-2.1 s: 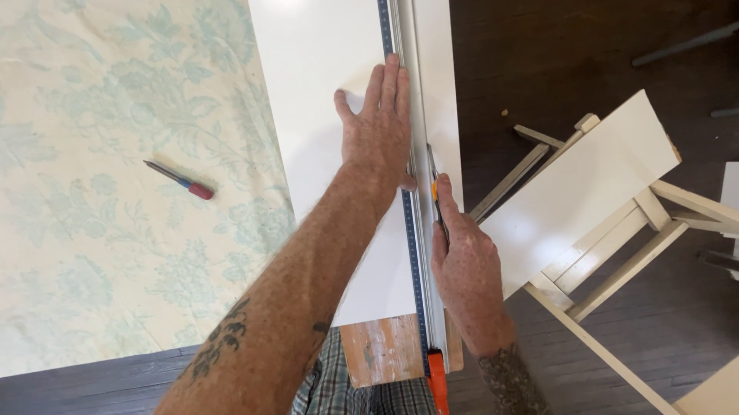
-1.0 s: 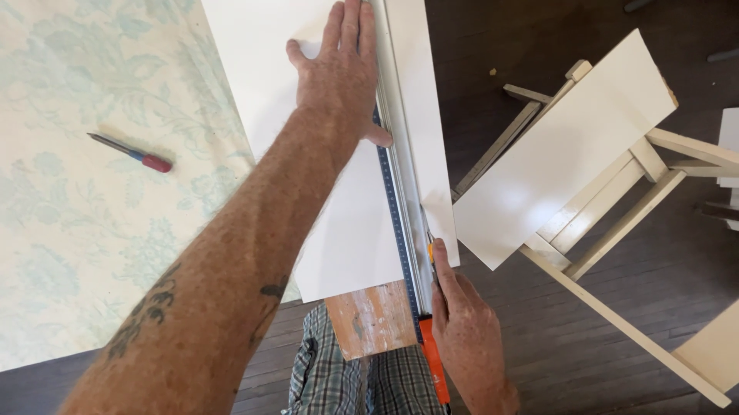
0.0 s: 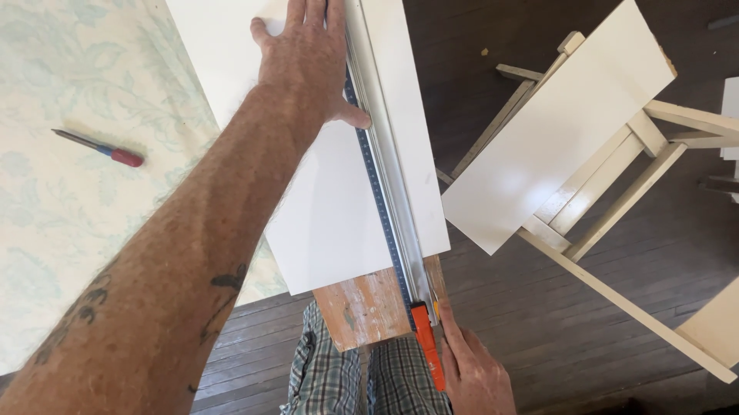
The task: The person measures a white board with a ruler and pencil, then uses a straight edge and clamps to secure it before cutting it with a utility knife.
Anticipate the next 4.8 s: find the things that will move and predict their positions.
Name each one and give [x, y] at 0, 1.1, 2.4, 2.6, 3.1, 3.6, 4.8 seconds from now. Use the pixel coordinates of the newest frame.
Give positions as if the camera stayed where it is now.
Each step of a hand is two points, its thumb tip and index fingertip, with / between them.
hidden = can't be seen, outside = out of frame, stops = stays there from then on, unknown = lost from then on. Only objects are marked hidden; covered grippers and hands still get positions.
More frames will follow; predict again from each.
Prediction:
yellow and black utility knife: [438, 315] outside [395, 129] [403, 160] [419, 241] [437, 302] outside
right hand: [445, 343]/[444, 302] outside [400, 166]/[402, 105] [409, 196]/[410, 140] [423, 279]/[426, 226] [441, 334]/[443, 291] outside

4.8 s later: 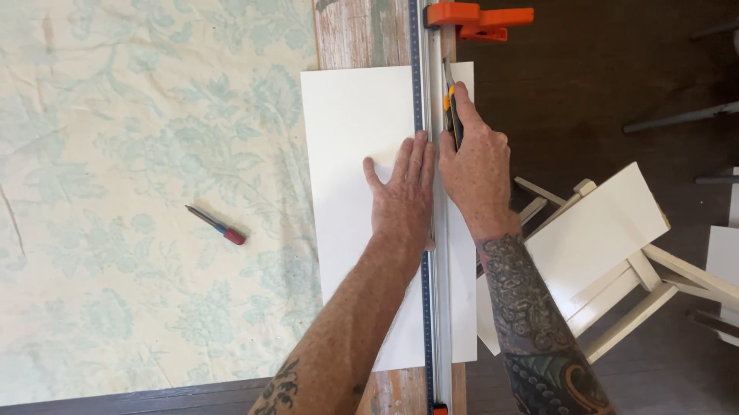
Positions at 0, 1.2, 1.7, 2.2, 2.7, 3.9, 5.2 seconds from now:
yellow and black utility knife: [450, 107] [451, 181] [453, 265] [450, 348] [454, 414] [445, 116] [452, 295]
right hand: [446, 136]/[455, 87] [448, 208]/[457, 158] [451, 293]/[461, 245] [449, 381]/[459, 332] outside/[463, 407] [447, 139]/[451, 87] [450, 324]/[460, 280]

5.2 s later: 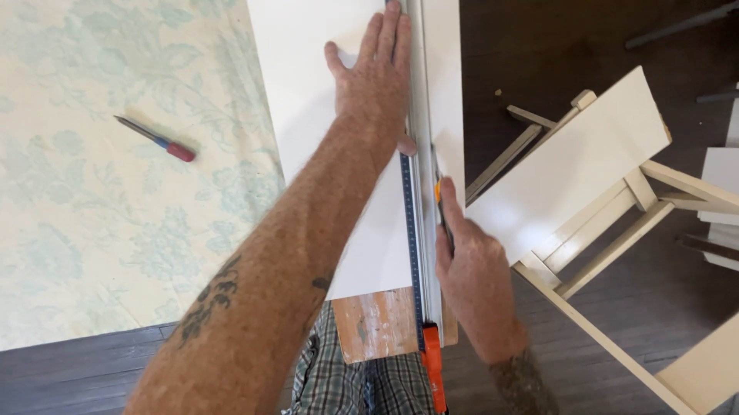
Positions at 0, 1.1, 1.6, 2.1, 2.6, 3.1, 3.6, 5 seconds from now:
yellow and black utility knife: [439, 198] [465, 345] outside outside [432, 51] [439, 161] [441, 262] [443, 2]
right hand: [438, 232]/[447, 180] [468, 365]/[473, 316] [427, 10]/outside [427, 0]/outside [432, 83]/[438, 12] [437, 196]/[447, 139] [441, 297]/[450, 248] [432, 35]/outside

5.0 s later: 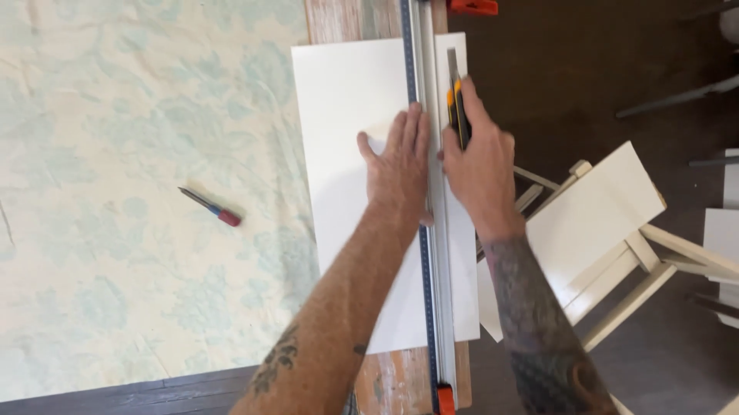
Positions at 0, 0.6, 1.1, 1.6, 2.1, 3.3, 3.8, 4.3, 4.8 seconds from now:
yellow and black utility knife: [456, 101] [441, 77] [451, 154] [457, 283] [460, 389] [263, 282] stops
orange spring clamp: [446, 400] [446, 400] [446, 400] [446, 400] [446, 400] [442, 412] [429, 413] [457, 390] [128, 86]
left hand: [424, 228]/[428, 118] [431, 227]/[428, 116] [419, 212]/[427, 116] [432, 226]/[427, 113] [428, 226]/[420, 120] [325, 309]/[297, 285] [439, 352]/[436, 275] [446, 406]/[417, 331] [150, 94]/[144, 100]
right hand: [449, 133]/[464, 81] [446, 102]/[446, 49] [448, 188]/[454, 136] [452, 312]/[463, 269] outside/[467, 378] outside outside outside/[452, 342] [478, 37]/outside

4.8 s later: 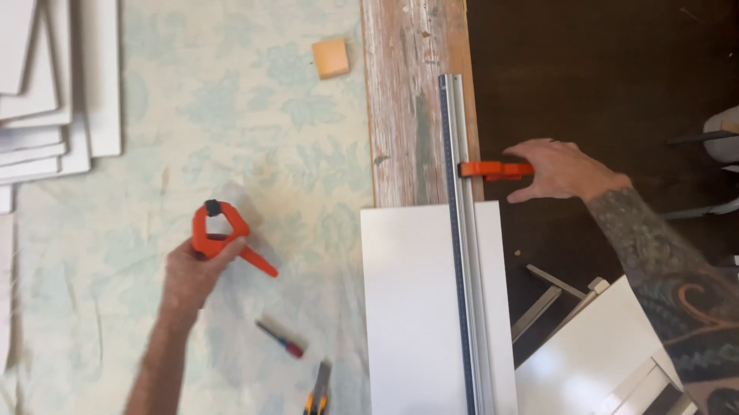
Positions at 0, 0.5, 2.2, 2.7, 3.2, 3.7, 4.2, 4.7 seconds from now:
metal straight edge ruler: [465, 259] [465, 259] [463, 248] [243, 222] [166, 155] [159, 224] stops
orange spring clamp: [227, 239] [203, 201] stops
orange spring clamp: [494, 171] [483, 176] [273, 168] stops
white board: [436, 329] [436, 329] [436, 329] [436, 329] [450, 320] [447, 327] [461, 316] [466, 310]
left hand: [241, 241]/[231, 241] [497, 331]/[484, 255] unknown
right hand: [510, 203]/[508, 155] [495, 190]/[506, 187] [466, 369]/[480, 356] unknown

